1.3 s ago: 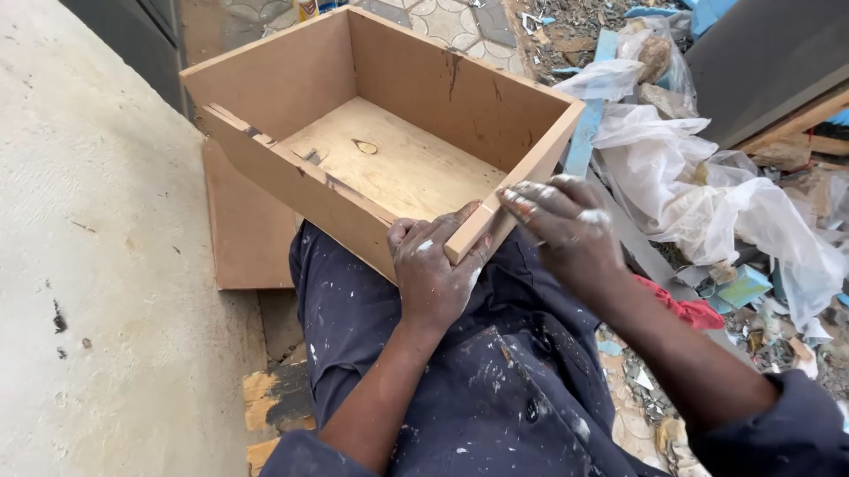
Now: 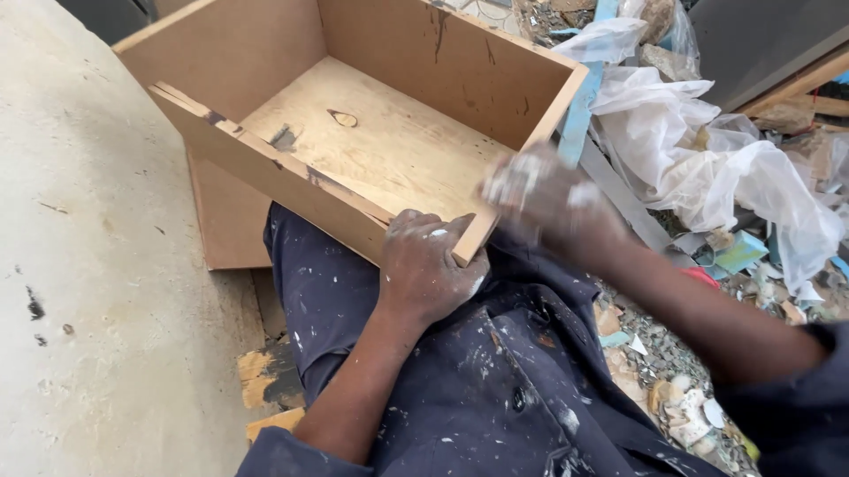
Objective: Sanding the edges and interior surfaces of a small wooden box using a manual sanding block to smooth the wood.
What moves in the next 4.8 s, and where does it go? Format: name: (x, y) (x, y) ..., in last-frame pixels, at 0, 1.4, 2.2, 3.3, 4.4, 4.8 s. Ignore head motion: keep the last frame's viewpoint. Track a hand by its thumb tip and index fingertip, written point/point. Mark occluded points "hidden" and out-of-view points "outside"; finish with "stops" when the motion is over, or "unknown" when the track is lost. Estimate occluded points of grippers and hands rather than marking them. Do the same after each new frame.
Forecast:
folded piece of sandpaper: (515, 225) (512, 208) hidden (497, 190) (510, 213) (496, 224)
left hand: (479, 247)/(473, 225) (471, 227)/(447, 242) (481, 227)/(444, 244) (480, 219)/(451, 234) (481, 236)/(474, 184) (479, 243)/(476, 187)
right hand: (498, 201)/(475, 194) (528, 182)/(487, 165) (534, 186)/(500, 168) (516, 202)/(502, 202) (491, 224)/(507, 177) (499, 246)/(488, 180)

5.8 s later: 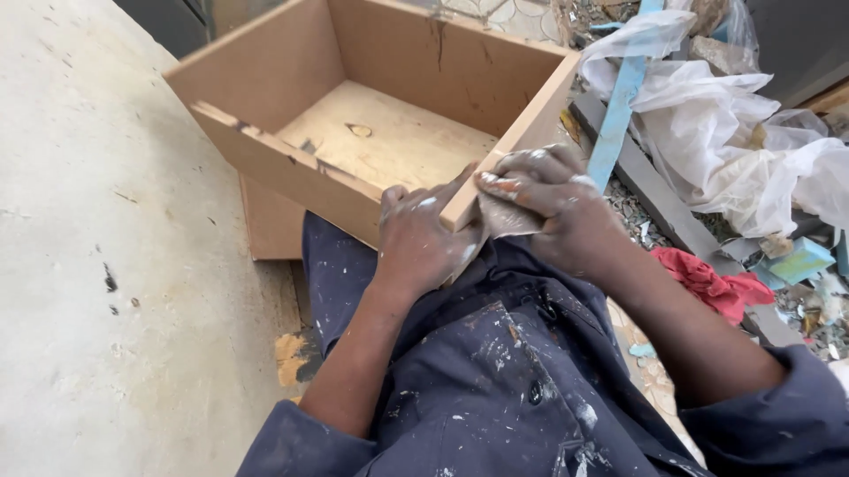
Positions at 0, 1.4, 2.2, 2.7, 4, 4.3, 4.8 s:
open wooden box: (371, 117) (350, 107) (350, 107) (355, 116) (345, 124) stops
folded piece of sandpaper: (505, 215) (493, 233) (507, 230) (522, 178) (508, 153) (508, 161) (499, 158)
left hand: (482, 221)/(473, 163) (474, 211)/(475, 173) (478, 217)/(483, 176) (474, 225)/(477, 180) (474, 226)/(478, 176) stops
right hand: (517, 219)/(484, 184) (475, 233)/(475, 217) (483, 224)/(479, 212) (514, 189)/(510, 159) (486, 172)/(505, 167) (498, 168)/(523, 166) (486, 157)/(514, 162)

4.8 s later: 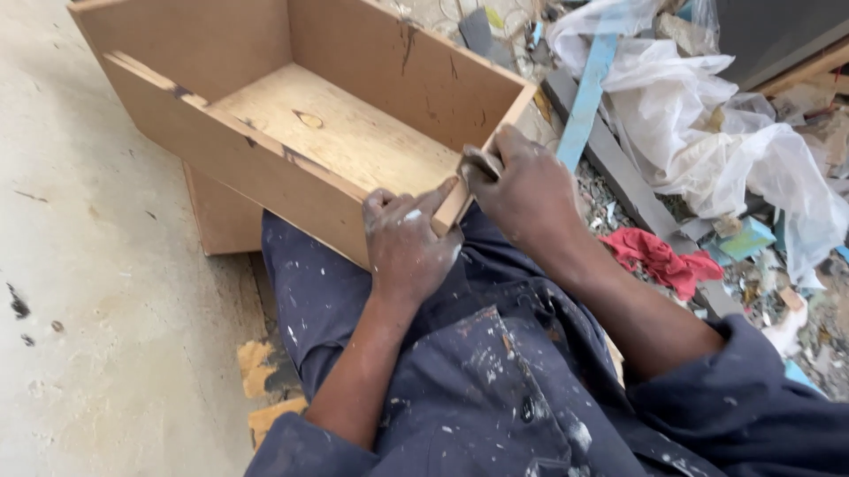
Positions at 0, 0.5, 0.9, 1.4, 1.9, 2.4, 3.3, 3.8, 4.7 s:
folded piece of sandpaper: (480, 163) (484, 164) (490, 176) (495, 174) (495, 175) (495, 177) (477, 172) (480, 173) (491, 159)
right hand: (467, 161)/(495, 168) (470, 173)/(490, 174) (473, 178)/(496, 178) (476, 179)/(496, 180) (481, 185)/(504, 183) (479, 186)/(502, 184) (466, 173)/(490, 168) (466, 178)/(489, 171) (473, 174)/(481, 171)

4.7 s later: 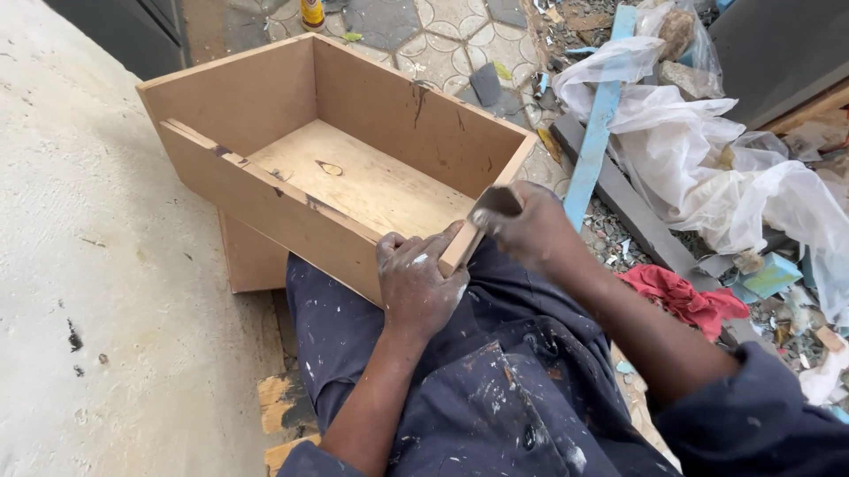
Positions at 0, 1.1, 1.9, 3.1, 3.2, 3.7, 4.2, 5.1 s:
open wooden box: (337, 164) (335, 165) (334, 165) (339, 170) (341, 173) (342, 179) (338, 184) (336, 186)
folded piece of sandpaper: (496, 203) (478, 258) (490, 247) (491, 206) (496, 196) (506, 216) (534, 255) (481, 219)
left hand: (459, 267)/(462, 221) (455, 260)/(455, 221) (454, 265)/(454, 217) (449, 266)/(449, 218) (450, 264)/(448, 218) (460, 269)/(461, 226) (454, 219)/(444, 221) (462, 199)/(463, 211)
right hand: (479, 217)/(487, 214) (463, 251)/(460, 237) (474, 233)/(475, 222) (503, 216)/(489, 198) (518, 209)/(499, 192) (490, 234)/(499, 187) (519, 215)/(512, 204) (477, 245)/(477, 214)

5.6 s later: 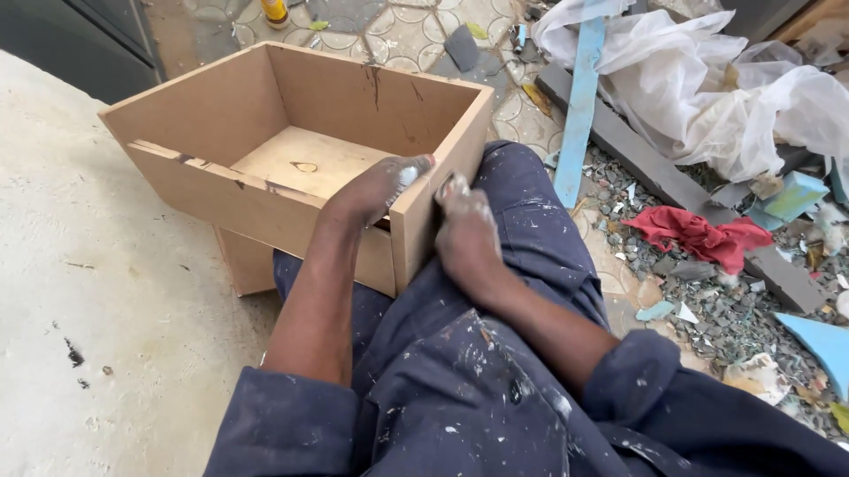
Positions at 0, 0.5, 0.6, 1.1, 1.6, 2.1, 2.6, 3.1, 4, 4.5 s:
open wooden box: (305, 159) (313, 149) (313, 154) (313, 158) (307, 154) (294, 162) (294, 167) (296, 162) (291, 164) (290, 148)
folded piece of sandpaper: (444, 191) (446, 198) (464, 174) (443, 196) (428, 199) (434, 175) (434, 170) (425, 190) (481, 198) (468, 163)
left hand: (428, 164)/(435, 174) (432, 170)/(440, 170) (439, 169)/(444, 174) (431, 175)/(440, 173) (415, 177)/(426, 172) (404, 178)/(415, 170) (407, 167)/(419, 177) (409, 156)/(413, 183) (409, 186)/(431, 183) (443, 195)/(434, 168)
right hand: (446, 216)/(444, 199) (453, 226)/(449, 188) (465, 190)/(460, 168) (446, 225)/(449, 188) (431, 240)/(424, 197) (431, 221)/(436, 169) (434, 212)/(437, 168) (425, 238)/(426, 201) (495, 194)/(496, 178) (469, 166)/(467, 157)

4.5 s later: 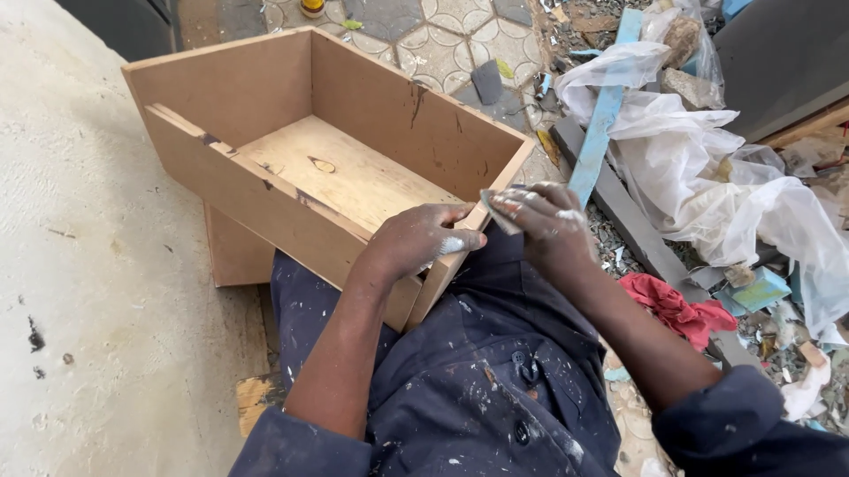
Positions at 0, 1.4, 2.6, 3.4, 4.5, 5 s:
left hand: (479, 243)/(466, 210) (455, 225)/(471, 219) stops
right hand: (501, 216)/(500, 206) (494, 215)/(490, 214) (501, 222)/(481, 214) (500, 225)/(492, 227) (504, 219)/(485, 217) (503, 222)/(492, 214)

